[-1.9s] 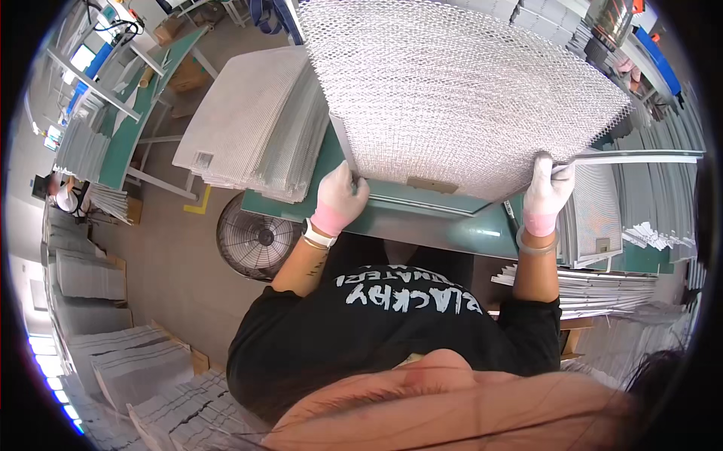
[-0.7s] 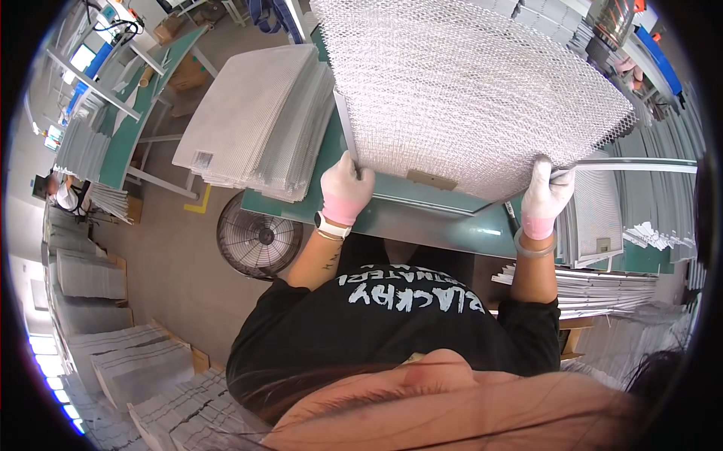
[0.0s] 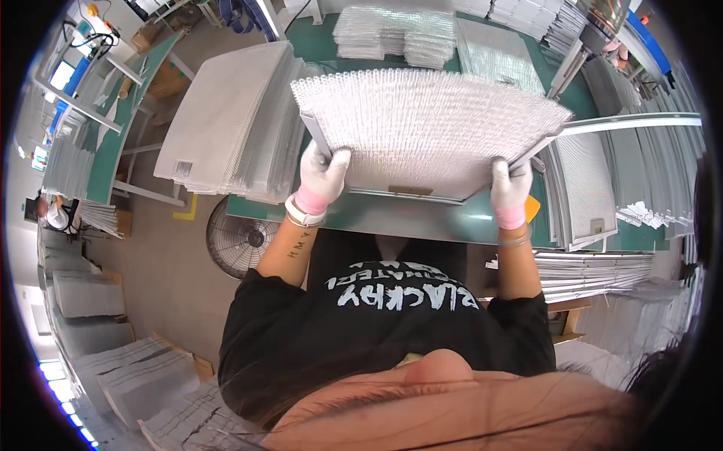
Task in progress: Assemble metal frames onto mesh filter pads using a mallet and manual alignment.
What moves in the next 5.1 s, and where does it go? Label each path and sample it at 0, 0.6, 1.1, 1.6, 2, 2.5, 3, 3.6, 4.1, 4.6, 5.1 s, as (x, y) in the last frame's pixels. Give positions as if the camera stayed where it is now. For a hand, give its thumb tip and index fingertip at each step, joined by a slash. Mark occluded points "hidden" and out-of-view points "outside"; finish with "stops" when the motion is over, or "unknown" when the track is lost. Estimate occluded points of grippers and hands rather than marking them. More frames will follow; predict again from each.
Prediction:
metal-framed mesh filter: (423, 133) (422, 148) (417, 147) (419, 147) (419, 158) (409, 270) (416, 215) (407, 259) (404, 232) (412, 154) (411, 152)
left hand: (345, 151)/(341, 131) (365, 174)/(335, 150) (354, 174)/(338, 145) (324, 121)/(332, 99) (325, 133)/(324, 128) (361, 266)/(412, 234) (290, 266)/(341, 235) (350, 250)/(375, 230) (346, 221)/(359, 203) (328, 140)/(321, 130) (328, 129)/(324, 122)
right hand: (495, 159)/(499, 146) (473, 175)/(489, 154) (511, 140)/(517, 127) (517, 137)/(517, 126) (525, 139)/(524, 130) (499, 312)/(502, 301) (522, 212)/(515, 199) (509, 298)/(497, 276) (526, 234)/(510, 228) (514, 149)/(513, 141) (517, 148)/(517, 113)

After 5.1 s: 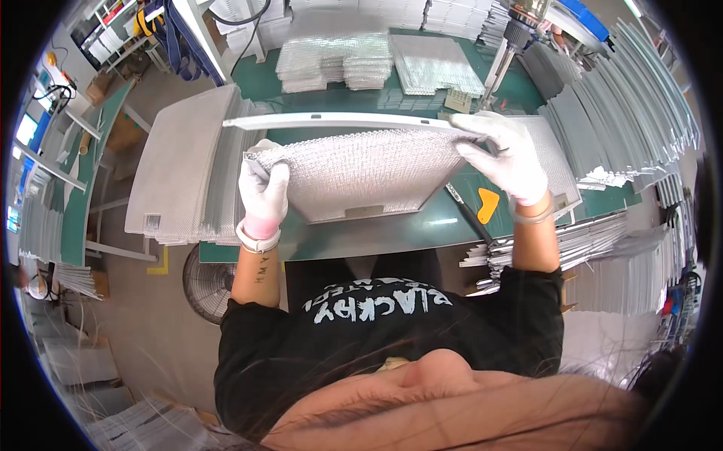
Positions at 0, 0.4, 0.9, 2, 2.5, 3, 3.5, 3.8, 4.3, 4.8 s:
metal-framed mesh filter: (364, 173) (355, 185) (351, 182) (350, 179) (355, 182) (358, 191) (400, 148) (349, 153) (371, 144) (364, 143)
mallet with yellow tip and black handle: (462, 205) (462, 205) (462, 205) (462, 205) (462, 205) (462, 205) (460, 199) (476, 199) (567, 163) (509, 190)
left hand: (284, 163)/(279, 157) (301, 172)/(296, 163) (294, 149)/(247, 139) (267, 150)/(250, 135) (264, 153)/(248, 143) (283, 162)/(262, 148) (342, 97)/(365, 72) (445, 173)/(468, 169) (469, 157)/(472, 110) (452, 149)/(462, 129)
right hand: (463, 148)/(458, 116) (437, 159)/(404, 137) (420, 150)/(369, 130) (419, 143)/(383, 117) (342, 146)/(342, 129) (332, 160)/(330, 139) (461, 220)/(469, 204) (479, 222)/(481, 206) (558, 208)/(569, 174) (492, 221)/(508, 190)

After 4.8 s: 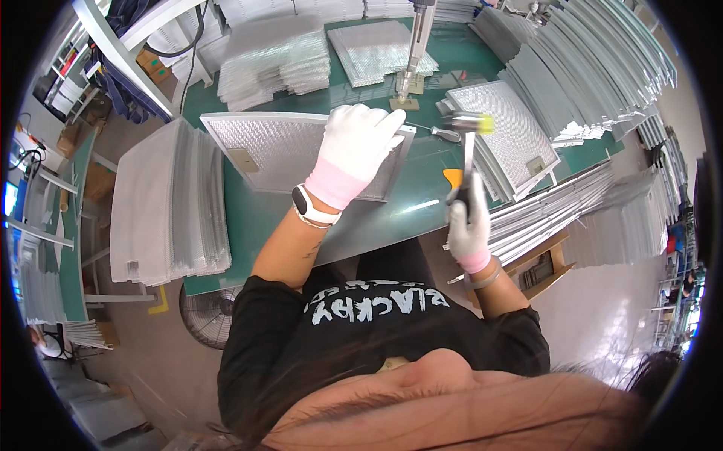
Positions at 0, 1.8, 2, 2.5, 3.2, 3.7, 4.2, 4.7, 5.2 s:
metal-framed mesh filter: (302, 154) (302, 151) (303, 149) (275, 178) (465, 131) (504, 129) stops
mallet with yellow tip and black handle: (468, 169) (430, 183) (430, 183) (430, 183) (430, 183) (430, 183) (430, 183) (430, 183) (529, 176)
hanging orange power screwdriver: (424, 6) (438, 10) (428, 13) (477, 12) outside stops
thin notched mesh sheet: (142, 203) (142, 203) (142, 203) (142, 203) (142, 203) (143, 199) (89, 178) (316, 196) (310, 185)
left hand: (395, 139)/(401, 117) (418, 136)/(409, 125) (418, 138)/(410, 130) (259, 208)/(269, 191) (229, 171)/(229, 148) (159, 254)/(137, 257) (93, 294)/(86, 263) (342, 260)/(320, 256) (380, 221)/(380, 189)
right hand: (457, 204)/(468, 168) outside outside outside (525, 168)/(529, 161) (542, 164)/(549, 166) (503, 174)/(515, 158) (393, 193)/(388, 174) (525, 200)/(531, 188)

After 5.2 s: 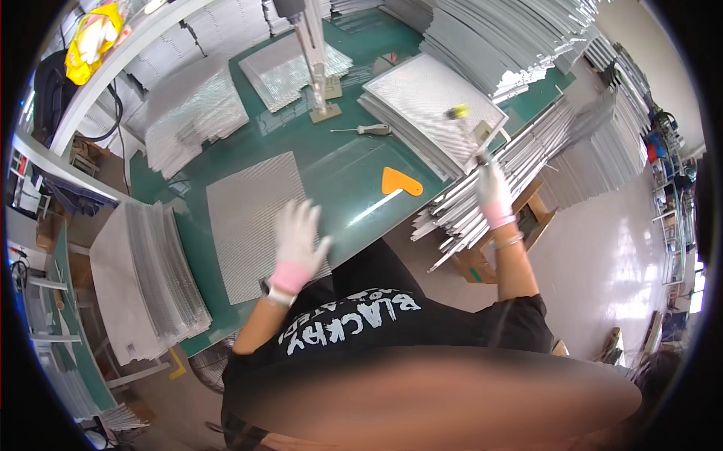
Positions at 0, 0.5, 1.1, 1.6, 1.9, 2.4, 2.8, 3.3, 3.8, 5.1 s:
mallet with yellow tip and black handle: (473, 144) (534, 122) (522, 122) (355, 178) hidden hidden hidden (306, 197) stops
thin notched mesh sheet: (258, 223) (258, 223) (258, 223) (265, 227) (239, 241) stops
layered notched mesh pad: (192, 106) (192, 106) (192, 106) (192, 106) (192, 106) (181, 109) (166, 88) (186, 99) (199, 119) (251, 213)
left hand: (332, 239)/(321, 208) (453, 179)/(469, 144) (455, 180)/(472, 140) (267, 250)/(244, 226) (270, 261)/(240, 246) (272, 261)/(243, 246) (274, 257)/(245, 243) (233, 252)/(213, 240) (172, 204)/(167, 195) (248, 273)/(218, 263)
right hand: (479, 170)/(482, 155) (534, 148)/(538, 127) (520, 153)/(526, 131) (372, 187)/(355, 166) (230, 98)/(247, 75) (228, 92)/(238, 81) (197, 44)/(206, 14) (252, 66)/(246, 47) (261, 93)/(259, 81) (322, 219)/(311, 193)

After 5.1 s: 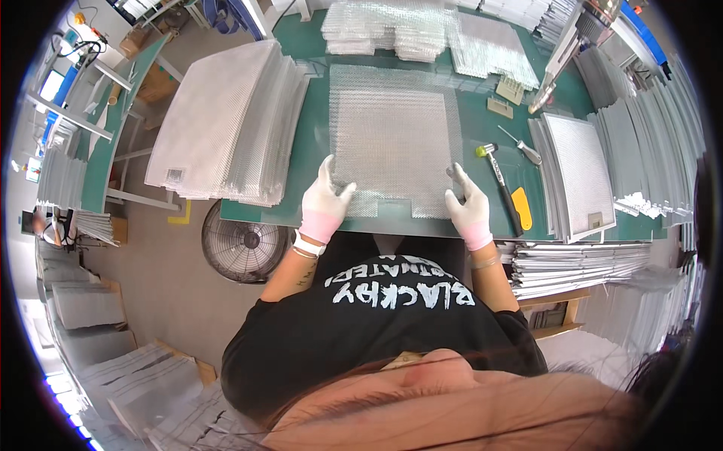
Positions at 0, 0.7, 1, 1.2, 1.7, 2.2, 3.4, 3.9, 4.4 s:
layered notched mesh pad: (394, 138) (393, 152) (393, 154) (397, 153) (397, 153) (397, 153) hidden hidden hidden
shiny notched mesh sheet: (490, 47) (490, 47) (490, 47) (490, 47) (491, 47) (494, 43) (399, 136) (395, 147) (398, 146)
left hand: (353, 185)/(330, 156) (355, 188)/(334, 160) (351, 187)/(329, 157) (356, 194)/(348, 163) unknown
right hand: (452, 190)/(459, 163) (443, 195)/(448, 171) (449, 198)/(455, 176) (471, 189)/(478, 174) (466, 62)/(482, 66) (526, 41)/(549, 44) (452, 174)/(477, 139) (441, 182)/(456, 157) (479, 126)/(480, 119)

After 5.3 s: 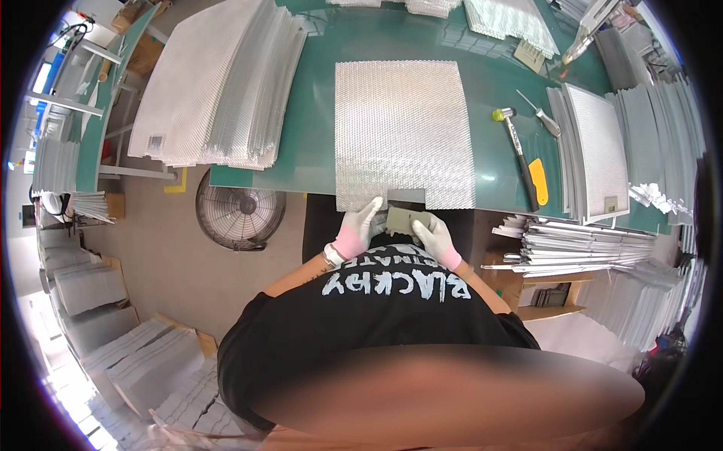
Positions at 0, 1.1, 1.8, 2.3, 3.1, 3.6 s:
shiny notched mesh sheet: (402, 133) (398, 144) (421, 161) (428, 158) (432, 110) (432, 110)
grey plastic latch: (407, 222) (397, 215) (439, 234) (440, 222) (427, 163) (427, 163)
long metal frame strip: hidden hidden hidden hidden (465, 235) (450, 288)
left hand: (375, 202)/(387, 199) (384, 212)/(395, 217) (440, 209)/(456, 184) (434, 203)/(448, 178) (446, 232)/(458, 220) (275, 168)/(308, 184)
right hand: (413, 220)/(409, 222) (422, 207)/(415, 212) (451, 219)/(439, 216) (441, 204)/(429, 204) (431, 256)/(434, 246) (624, 261)/(615, 254)

